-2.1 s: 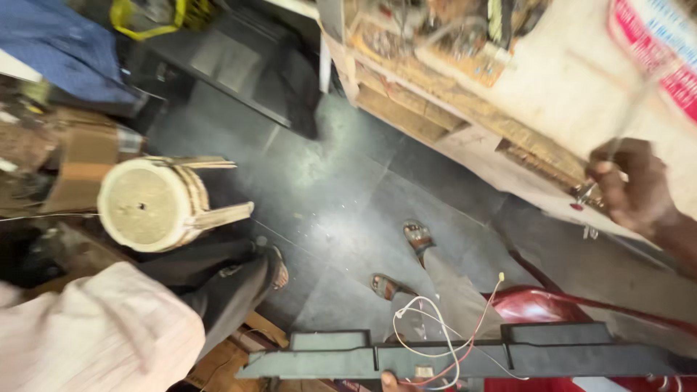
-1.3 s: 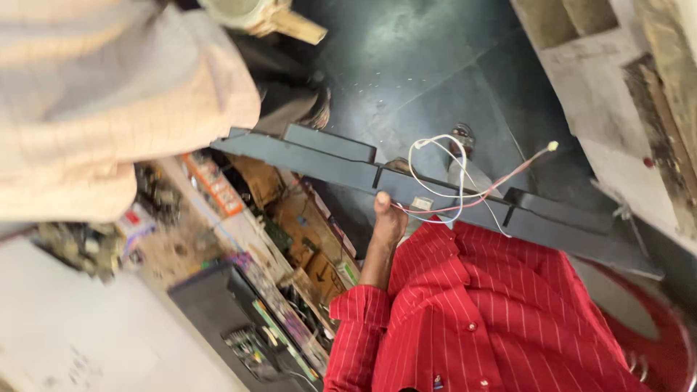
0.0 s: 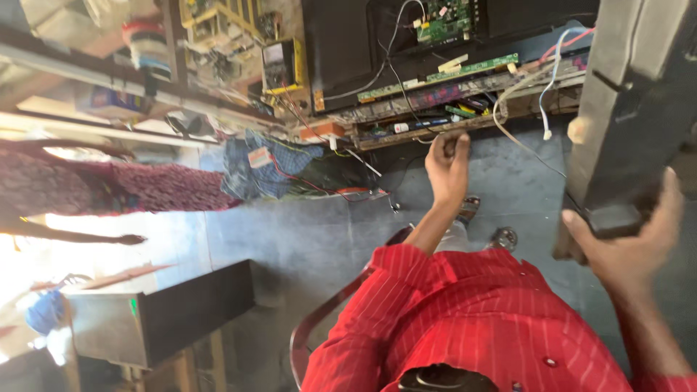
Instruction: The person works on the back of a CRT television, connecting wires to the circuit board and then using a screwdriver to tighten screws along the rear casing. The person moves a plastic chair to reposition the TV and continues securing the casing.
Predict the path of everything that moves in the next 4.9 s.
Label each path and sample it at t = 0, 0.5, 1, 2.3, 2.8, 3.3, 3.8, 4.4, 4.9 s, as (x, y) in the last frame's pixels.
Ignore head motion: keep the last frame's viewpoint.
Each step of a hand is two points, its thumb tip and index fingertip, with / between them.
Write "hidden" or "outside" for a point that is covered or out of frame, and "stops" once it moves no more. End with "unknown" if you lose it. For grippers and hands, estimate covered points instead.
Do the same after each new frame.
long black TV speaker panel: (637, 98) (537, 156) (426, 143) (459, 183) (426, 145) (368, 174) (380, 187) (352, 181) (367, 166)
red plastic chair: (332, 305) (332, 305) (332, 305) (361, 293) (332, 243) (313, 222) stops
bundle of white and red wires: (534, 82) (495, 106) (457, 130) (446, 215) (414, 178) (360, 144) (365, 159) (341, 155) (343, 142)
left hand: (474, 137)/(473, 136) (563, 218)/(505, 177) (470, 178)/(452, 146) (287, 295)/(278, 301) (288, 211)/(277, 203) (368, 171)/(382, 163) (369, 180)/(377, 183) (345, 171)/(349, 175) (355, 156)/(359, 159)
right hand: (568, 217)/(663, 181) (487, 220)/(536, 199) (471, 247)/(486, 213) (538, 234)/(558, 233) (495, 175)/(504, 173) (433, 190)/(435, 178) (423, 137)/(427, 136) (448, 130)/(459, 128) (421, 165)/(424, 169)

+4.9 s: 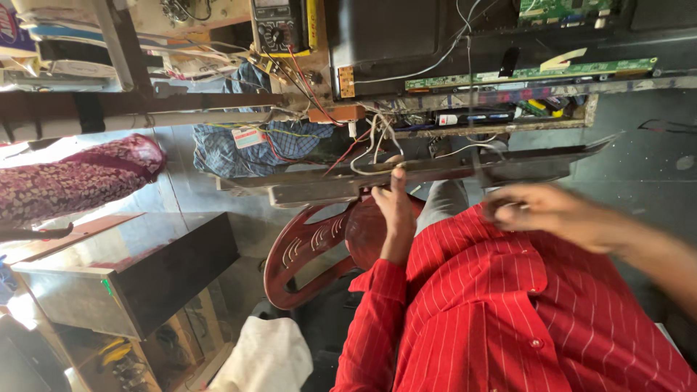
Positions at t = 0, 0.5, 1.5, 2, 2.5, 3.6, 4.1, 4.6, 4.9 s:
long black TV speaker panel: (408, 177) (428, 178) (429, 160) (435, 148) (443, 136) (435, 125) (456, 106) (478, 102) (464, 112)
bundle of white and red wires: (376, 142) (389, 140) hidden hidden (404, 40) (457, 16) (469, 21) (474, 12) (461, 24)
left hand: (397, 169)/(393, 162) (406, 170)/(405, 157) (421, 155)/(425, 144) (423, 137)/(418, 136) (433, 126)/(437, 126) (435, 112)/(437, 123) (465, 87)/(465, 100) (472, 79)/(465, 90) (466, 91)/(461, 106)
right hand: (505, 215)/(493, 203) (480, 120)/(469, 110) unknown

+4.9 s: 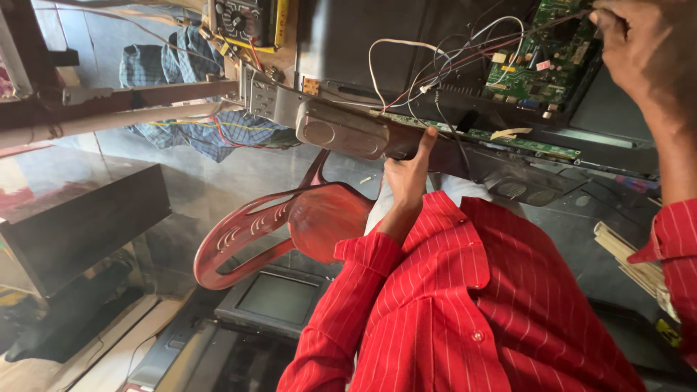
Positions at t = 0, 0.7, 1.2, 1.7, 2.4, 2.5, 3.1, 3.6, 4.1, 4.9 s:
long black TV speaker panel: (425, 147) (428, 160) (421, 165) (423, 164) (424, 163) stops
bundle of white and red wires: (441, 63) (442, 61) (435, 67) (426, 73) (427, 73) (425, 74) (432, 68) (438, 65) (421, 68) (433, 82)
left hand: (431, 131)/(424, 138) (415, 139)/(415, 152) (410, 149)/(411, 156) (417, 149)/(414, 153) (422, 149)/(420, 154) (421, 150)/(419, 152) (420, 149)/(417, 150) stops
right hand: (608, 26)/(605, 21) (581, 48)/(583, 42) (534, 71)/(538, 66) (450, 76)/(452, 72) (444, 68)/(452, 69) (440, 78)/(446, 76) (446, 94)/(437, 94) (422, 101)/(410, 92) (444, 63)/(431, 49) (474, 89)/(465, 86)

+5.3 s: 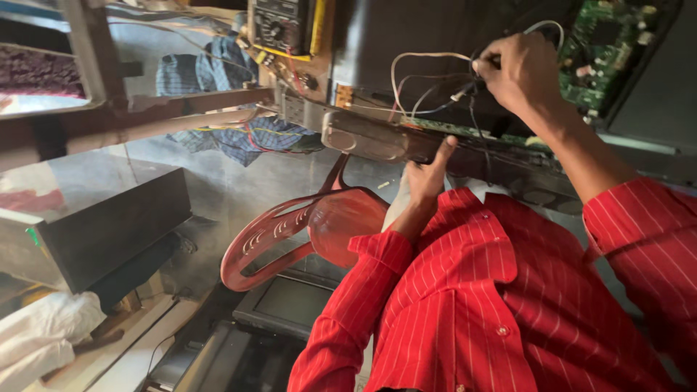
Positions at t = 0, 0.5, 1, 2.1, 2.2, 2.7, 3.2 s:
long black TV speaker panel: (452, 152) (385, 147) (418, 155) (458, 155) stops
bundle of white and red wires: (452, 71) hidden hidden (483, 66) (484, 67) (476, 73) (474, 76)
left hand: (453, 136)/(449, 136) (411, 145)/(413, 134) (427, 135)/(428, 130) (461, 142)/(457, 144) stops

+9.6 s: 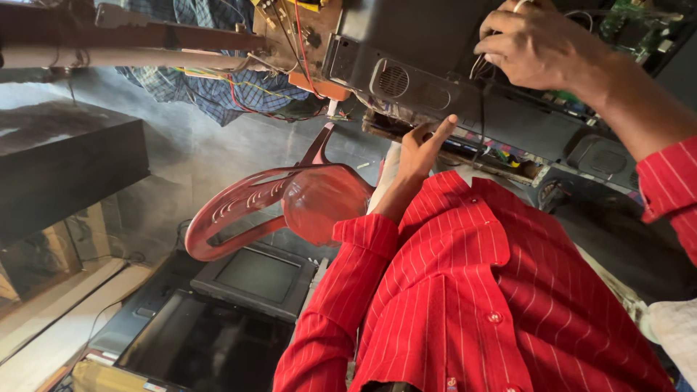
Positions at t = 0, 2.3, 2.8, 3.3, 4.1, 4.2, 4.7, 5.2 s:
long black TV speaker panel: (490, 112) (509, 138) (502, 132) (582, 164) (583, 161) (587, 158) (571, 151) (510, 142)
bundle of white and red wires: (485, 60) (524, 46) stops
left hand: (450, 121)/(443, 136) (351, 108)/(362, 57) (353, 99)/(364, 55) (356, 99)/(363, 52) (361, 104)/(370, 60) (361, 106)/(369, 62) (343, 83)/(330, 68) (326, 91)/(323, 76)

